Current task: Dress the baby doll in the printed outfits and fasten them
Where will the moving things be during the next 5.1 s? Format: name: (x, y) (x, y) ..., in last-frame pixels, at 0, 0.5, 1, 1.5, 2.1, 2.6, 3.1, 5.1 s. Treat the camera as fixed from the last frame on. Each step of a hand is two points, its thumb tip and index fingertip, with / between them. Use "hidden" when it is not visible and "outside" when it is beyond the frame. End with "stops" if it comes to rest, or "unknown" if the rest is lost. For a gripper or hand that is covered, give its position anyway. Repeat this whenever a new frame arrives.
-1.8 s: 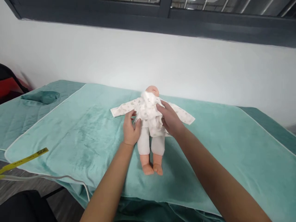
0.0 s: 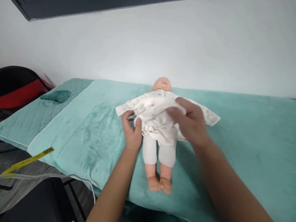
printed baby pants: (157, 120) (162, 111) (160, 116) (165, 132) (165, 140) (167, 139) (168, 131) (172, 124)
left hand: (139, 120)/(134, 113) (141, 119)/(139, 114) (141, 122)/(138, 121) (126, 106)/(118, 100) (179, 105)/(175, 105) (188, 95)/(177, 106) (176, 92)/(171, 94) (172, 120)/(171, 111)
right hand: (167, 108)/(173, 118) (174, 102)/(176, 87) (173, 103)/(174, 103) (193, 92)/(182, 92) (189, 99)/(181, 105) (188, 93)/(178, 95) (186, 95)/(172, 98) (175, 100)/(163, 105)

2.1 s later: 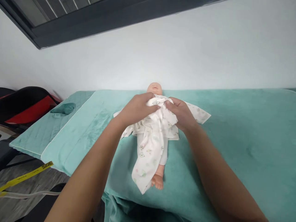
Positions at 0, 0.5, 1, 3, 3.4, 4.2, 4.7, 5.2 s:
printed baby pants: (150, 139) (152, 138) (152, 131) (156, 124) (149, 125) (153, 202) (155, 190) (152, 170)
left hand: (160, 107)/(157, 108) (164, 98)/(158, 109) (154, 98)/(153, 99) (152, 121)/(156, 114) (143, 107)/(150, 106) (152, 193)/(158, 182) (151, 199)/(153, 184) (151, 157)/(150, 157)
right hand: (166, 102)/(163, 107) (166, 97)/(161, 99) (162, 99)/(154, 102) (155, 104)/(148, 108) (150, 125)/(144, 119) (163, 193)/(164, 191) (167, 174)/(163, 166) (174, 165)/(177, 157)

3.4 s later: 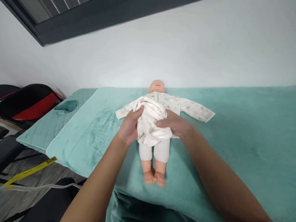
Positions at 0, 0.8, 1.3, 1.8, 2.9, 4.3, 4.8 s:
printed baby pants: (152, 122) (155, 199) (157, 186) (154, 168) (148, 164) (153, 164) (153, 162)
left hand: (146, 104)/(153, 103) (154, 190)/(161, 179) (153, 195)/(155, 180) (153, 155)/(153, 154) (155, 138)/(153, 137) (154, 147)/(158, 144) (152, 150)/(157, 143)
right hand: (153, 122)/(146, 116) (165, 190)/(166, 188) (170, 172)/(166, 163) (177, 162)/(179, 155) (174, 146)/(172, 139) (156, 143)/(152, 136) (155, 139)/(151, 134)

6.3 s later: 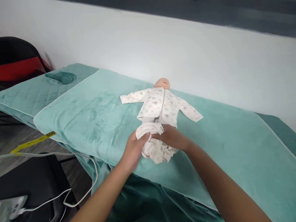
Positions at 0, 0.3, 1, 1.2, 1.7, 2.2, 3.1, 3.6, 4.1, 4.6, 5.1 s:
printed baby pants: (155, 144) (149, 155) (149, 159) (148, 159) (144, 162) (147, 161) (145, 143) (153, 137) (154, 140) (154, 140) (153, 145)
printed baby shirt: (160, 105) (160, 105) (160, 105) (160, 105) (160, 105) (160, 105) (160, 105) (160, 105) (160, 102) (160, 106) (156, 101)
left hand: (152, 133)/(151, 128) (144, 151)/(142, 143) (147, 160)/(145, 146) (147, 159)/(145, 146) (137, 165)/(135, 160) (141, 160)/(140, 158) (135, 133)/(137, 131) (140, 129)/(143, 124) (155, 117)/(156, 111) (136, 116)/(136, 117) (141, 134)/(141, 135)
right hand: (150, 137)/(150, 137) (150, 144)/(153, 142) (149, 147)/(150, 148) (148, 148)/(151, 149) (145, 154)/(148, 152) (145, 152)/(149, 153) (146, 138)/(145, 136) (158, 127)/(160, 129) (162, 118)/(164, 120) (188, 132)/(188, 132) (166, 139)/(165, 137)

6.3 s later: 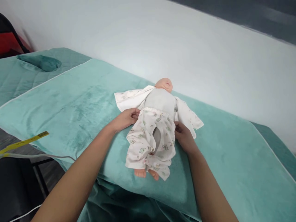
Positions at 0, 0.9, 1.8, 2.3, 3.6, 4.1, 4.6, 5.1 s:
printed baby pants: (152, 142) (153, 137) (150, 134) (151, 135) (154, 134) (156, 137) (152, 135) (151, 138)
left hand: (140, 123)/(143, 118) (143, 110)/(140, 107) (143, 97)/(142, 98) (142, 110)/(146, 106) (147, 107)/(141, 108) (150, 105)/(145, 105) (145, 103)/(145, 102) (150, 99)/(147, 100)
right hand: (169, 130)/(169, 126) (171, 116)/(179, 118) (172, 105)/(175, 109) (171, 117)/(171, 115) (174, 116)/(174, 113) (172, 113)/(173, 110) (172, 115)/(172, 112) (169, 107)/(171, 108)

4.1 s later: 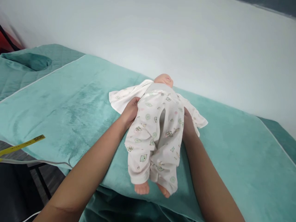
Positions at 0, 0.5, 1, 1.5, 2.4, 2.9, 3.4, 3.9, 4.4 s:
printed baby pants: (156, 139) (152, 136) (151, 140) (152, 138) (153, 134) (153, 126) (153, 131) (152, 133) (152, 137)
left hand: (149, 104)/(144, 104) (143, 103)/(143, 101) (149, 98)/(146, 99) (148, 89)/(146, 89) (147, 88)/(148, 88) (136, 99)/(143, 97) (133, 108)/(139, 110) stops
right hand: (174, 112)/(174, 109) (173, 114)/(174, 112) (170, 106)/(172, 107) (173, 94)/(175, 97) (171, 95)/(173, 95) (149, 160)/(145, 162) (141, 169)/(137, 173) (139, 177)/(135, 184) (145, 197)/(139, 202)

